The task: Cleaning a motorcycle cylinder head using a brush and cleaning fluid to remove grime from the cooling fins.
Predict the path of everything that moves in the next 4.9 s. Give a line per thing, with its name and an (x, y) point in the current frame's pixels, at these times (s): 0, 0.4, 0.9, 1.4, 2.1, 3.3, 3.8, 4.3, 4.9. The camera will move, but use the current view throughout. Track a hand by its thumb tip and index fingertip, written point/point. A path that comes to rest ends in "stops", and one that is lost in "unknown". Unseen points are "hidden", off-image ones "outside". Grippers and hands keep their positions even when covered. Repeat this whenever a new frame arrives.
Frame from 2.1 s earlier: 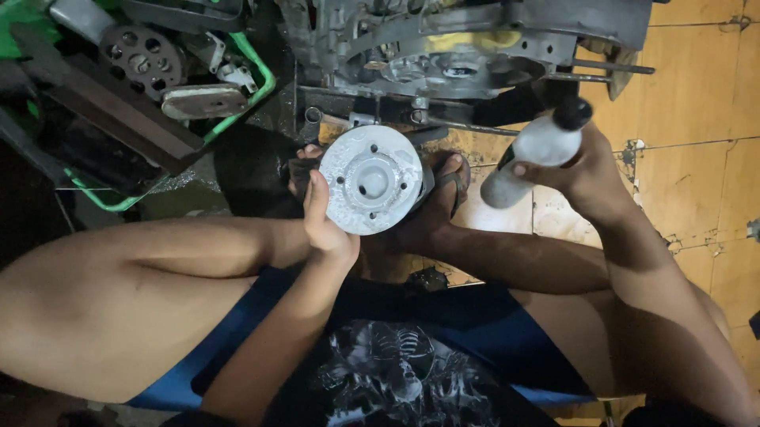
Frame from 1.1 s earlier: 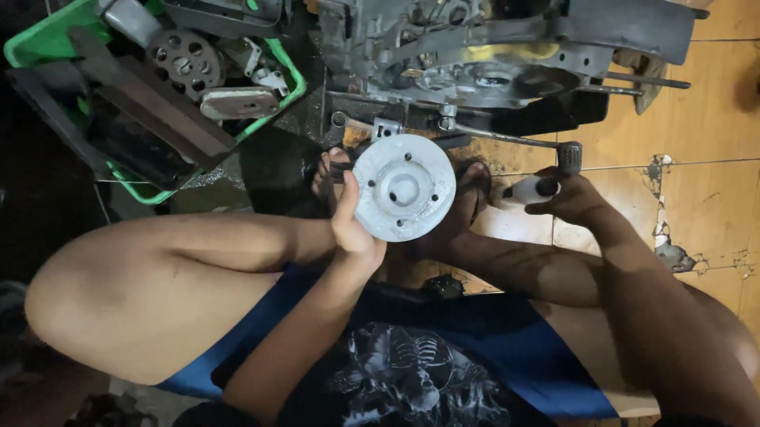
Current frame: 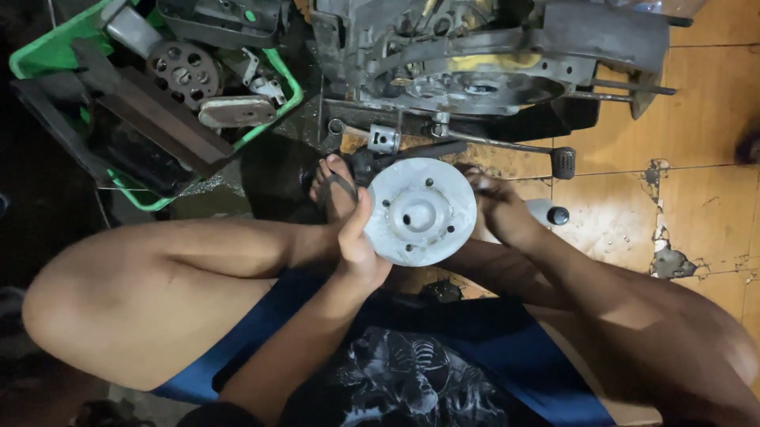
round finned metal cylinder head: (420, 212) (401, 194) (415, 199) (420, 194) (416, 192) (418, 192) (416, 190) (419, 191) (374, 206)
paintbrush with black-tipped wooden handle: hidden (551, 201) (473, 200) (462, 195) (462, 212) (442, 224) (511, 215) (496, 229) (481, 191)
left hand: (350, 183)/(363, 155) (341, 170)/(345, 149) (381, 176)/(399, 170) (387, 173)/(401, 171) (388, 173)/(401, 170) (370, 173)/(396, 172) (359, 175)/(343, 143) (354, 182)/(389, 152) (314, 209)/(345, 177)
right hand: (467, 194)/(459, 188) (566, 198)/(571, 186) (475, 211)/(470, 209) (464, 203)/(461, 197) (457, 211)/(459, 204) (454, 244)/(446, 228) (519, 234)/(502, 220) (495, 252)/(476, 228) (465, 193)/(458, 183)

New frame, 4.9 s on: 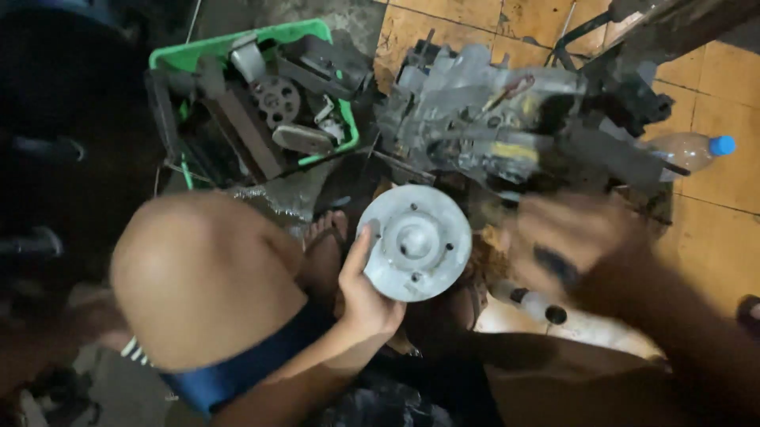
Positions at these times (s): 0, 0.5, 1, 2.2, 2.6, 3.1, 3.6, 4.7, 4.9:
round finned metal cylinder head: (414, 242) (393, 220) (388, 220) (389, 237) (389, 246) (378, 240) (385, 238) (394, 242) (393, 243)
paintbrush with black-tipped wooden handle: (528, 247) (455, 237) (441, 246) (440, 243) (443, 222) (460, 254) (440, 269) (422, 263) (431, 260)
left hand: (364, 231)/(393, 212) (351, 212)/(368, 202) (350, 212)/(370, 200) (342, 228)/(370, 212) (344, 236)/(366, 219) (334, 232)/(361, 212) (342, 231)/(365, 214) (348, 232)/(368, 219) (347, 232)/(370, 220)
right hand: (514, 246)/(510, 236) (466, 284)/(456, 265) (442, 271)/(441, 264) (436, 252)/(432, 243) (441, 237)/(432, 223) (465, 268)/(455, 258) (436, 272)/(430, 267) (424, 266)/(411, 252) (433, 262)/(417, 253)

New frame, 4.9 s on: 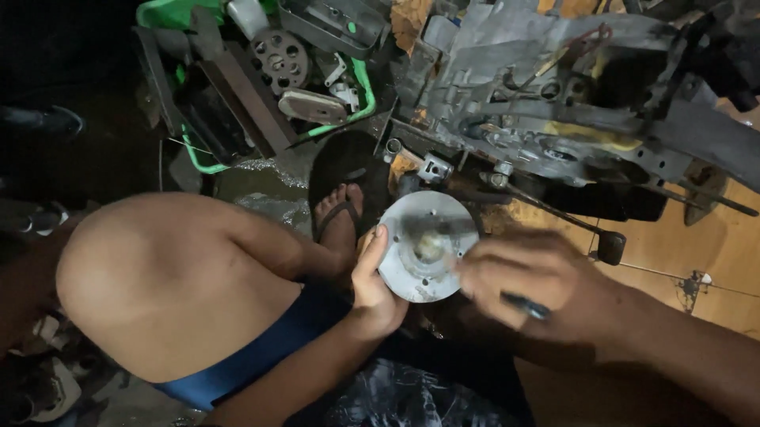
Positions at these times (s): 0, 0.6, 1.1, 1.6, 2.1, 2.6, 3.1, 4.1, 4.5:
round finned metal cylinder head: (427, 246) (423, 242) (427, 241) (429, 242) (424, 236) (417, 232) (436, 246) (443, 262) (428, 241)
paintbrush with black-tipped wooden handle: (477, 278) (483, 261) (485, 279) (479, 287) (503, 281) (512, 263) (536, 231) (491, 267) (527, 265)
left hand: (377, 233)/(401, 218) (373, 231)/(395, 214) (380, 229)/(404, 210) (382, 229)/(405, 212) (377, 225)/(401, 208) (371, 225)/(394, 206) (386, 237)/(416, 212) (382, 219)/(433, 248) (419, 268)/(418, 235)
right hand: (480, 280)/(461, 269) (481, 283)/(477, 280) (485, 274)/(474, 262) (489, 291)/(481, 288) (508, 306)/(507, 297) (507, 286)/(506, 284) (531, 246)/(524, 223) (462, 308)/(471, 304) (505, 316)/(508, 294)

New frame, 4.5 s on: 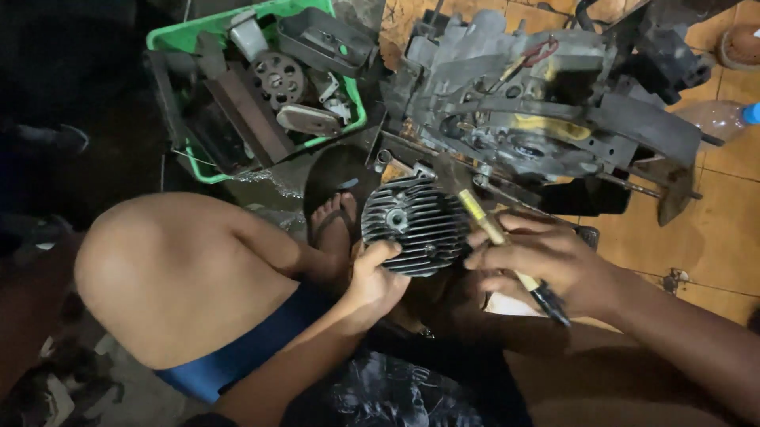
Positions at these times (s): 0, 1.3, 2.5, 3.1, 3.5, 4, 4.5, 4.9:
round finned metal cylinder head: (413, 225) (382, 213) (385, 219) (385, 219) (386, 221) (392, 216) (400, 217) (401, 221)
paintbrush with black-tipped wooden handle: (499, 240) (452, 261) (438, 262) (431, 266) (443, 238) (504, 211) (529, 217) (485, 208)
left hand: (406, 249)/(405, 220) (372, 231)/(383, 204) (377, 238)/(378, 222) (380, 238)/(378, 219) (385, 236)/(378, 226) (376, 241)/(385, 214) (394, 251)/(394, 234) (393, 254)/(382, 216)
right hand: (481, 286)/(483, 266) (446, 276)/(431, 254) (437, 272)/(421, 251) (428, 275)/(414, 254) (432, 250)/(417, 245) (499, 200)/(478, 206) (515, 215)/(494, 210) (469, 226)/(455, 216)

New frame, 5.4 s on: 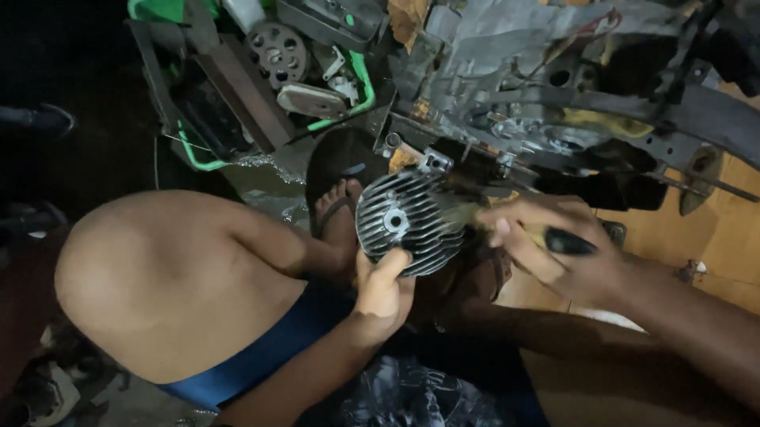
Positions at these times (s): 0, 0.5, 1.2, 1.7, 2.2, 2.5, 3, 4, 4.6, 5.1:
round finned metal cylinder head: (411, 223) (417, 227) (415, 228) (417, 226) (418, 228) (420, 226) (421, 228) (430, 234) stops
paintbrush with black-tipped wooden handle: (517, 228) (512, 249) (494, 269) (499, 264) (510, 261) (509, 247) (537, 253) (505, 238) (509, 256) (502, 252)
left hand: (407, 258)/(402, 219) (419, 258)/(412, 227) (415, 260)/(407, 226) (417, 258)/(409, 221) (417, 261)/(410, 227) (417, 262)/(410, 226) (419, 262)/(413, 225) (438, 262)/(430, 231) stops
right hand: (498, 242)/(482, 226) (499, 258)/(473, 233) (487, 254)/(464, 246) (501, 262)/(471, 238) (513, 260)/(491, 249) (497, 249)/(477, 240) (527, 235)/(498, 238) (493, 239)/(476, 238) (498, 243)/(479, 246) (494, 244)/(474, 242)

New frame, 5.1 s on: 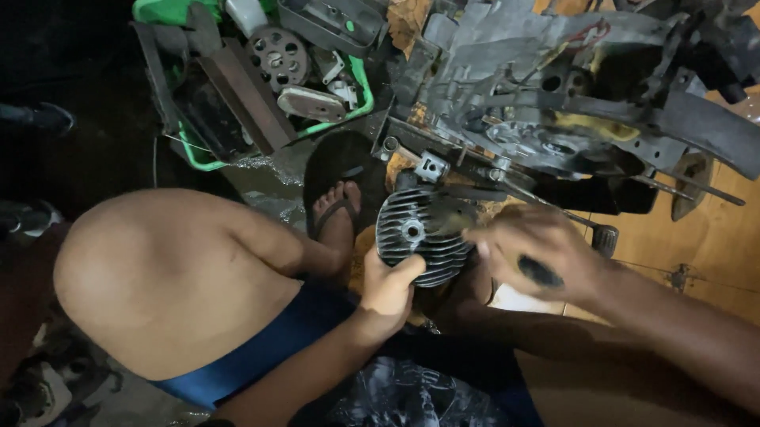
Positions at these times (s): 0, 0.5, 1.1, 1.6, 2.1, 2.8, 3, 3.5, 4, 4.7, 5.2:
paintbrush with black-tipped wooden handle: (496, 248) (550, 218) (563, 222) (525, 238) (527, 239) (515, 234) (513, 224) (518, 228) (536, 229) (524, 233) (516, 230)
left hand: (433, 257)/(420, 230) (414, 263)/(416, 230) (418, 271)/(422, 232) (432, 268)/(427, 236) (434, 269)/(431, 237) (435, 267)/(431, 234) (432, 266)/(429, 232) (435, 269)/(431, 235) (431, 269)/(425, 234) (435, 270)/(423, 238) (438, 271)/(431, 240)
right hand: (489, 239)/(469, 238) (536, 216)/(525, 207) (552, 213)/(532, 208) (520, 226)/(492, 221) (515, 222)/(491, 229) (505, 229)/(482, 227) (505, 227)/(483, 223) (510, 232)/(488, 232) (525, 216)/(499, 225) (516, 220)/(493, 224) (511, 223)/(489, 237)

